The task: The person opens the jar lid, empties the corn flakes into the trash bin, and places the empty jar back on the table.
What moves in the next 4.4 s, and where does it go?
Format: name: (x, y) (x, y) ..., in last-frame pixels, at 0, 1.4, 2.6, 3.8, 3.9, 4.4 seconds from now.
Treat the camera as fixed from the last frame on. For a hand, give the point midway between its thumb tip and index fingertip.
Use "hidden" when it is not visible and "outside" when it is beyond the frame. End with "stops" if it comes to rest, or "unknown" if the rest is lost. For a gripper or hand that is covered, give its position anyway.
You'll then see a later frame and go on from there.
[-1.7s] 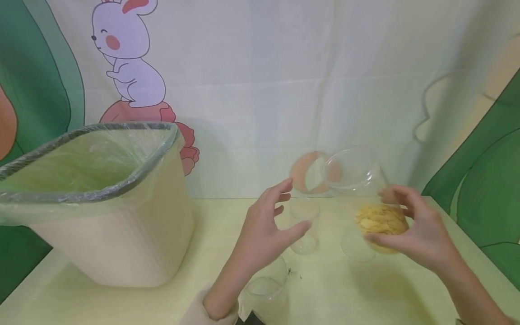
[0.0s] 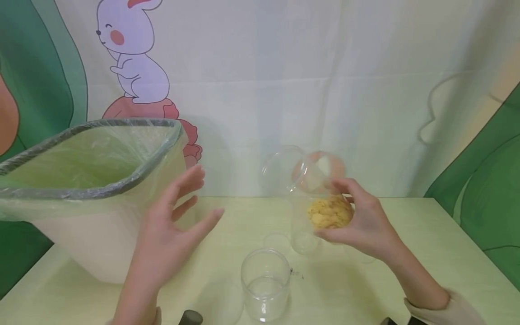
tall clear plastic jar: (311, 191) (261, 163) (221, 153) (193, 139) (191, 139) (179, 134)
yellow corn flakes: (330, 214) (288, 186) (255, 170) (230, 153) (227, 152) (213, 147)
right hand: (318, 204) (278, 179) (246, 164) (225, 145) (224, 144) (214, 136)

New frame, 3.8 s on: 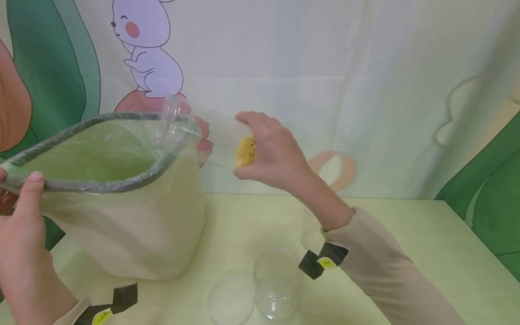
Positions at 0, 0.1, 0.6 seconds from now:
tall clear plastic jar: (210, 137) (207, 137) (195, 132)
yellow corn flakes: (246, 153) (243, 151) (229, 145)
right hand: (242, 144) (240, 142) (231, 134)

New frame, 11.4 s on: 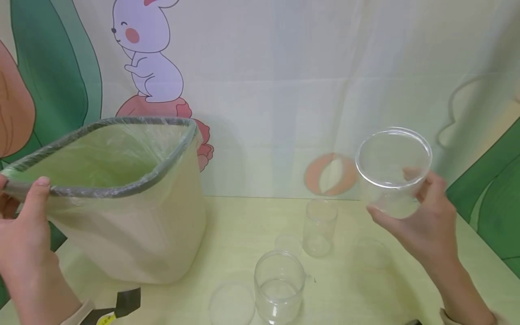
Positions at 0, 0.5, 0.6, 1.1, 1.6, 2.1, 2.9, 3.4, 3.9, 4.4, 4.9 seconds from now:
tall clear plastic jar: (393, 175) (412, 179) (414, 180) (432, 179) (435, 183) (429, 188) (420, 197) (413, 203) (409, 205) (407, 207) (406, 208)
right hand: (382, 190) (391, 194) (393, 195) (405, 190) (407, 191) (406, 196) (401, 204) (397, 206) (395, 208) stops

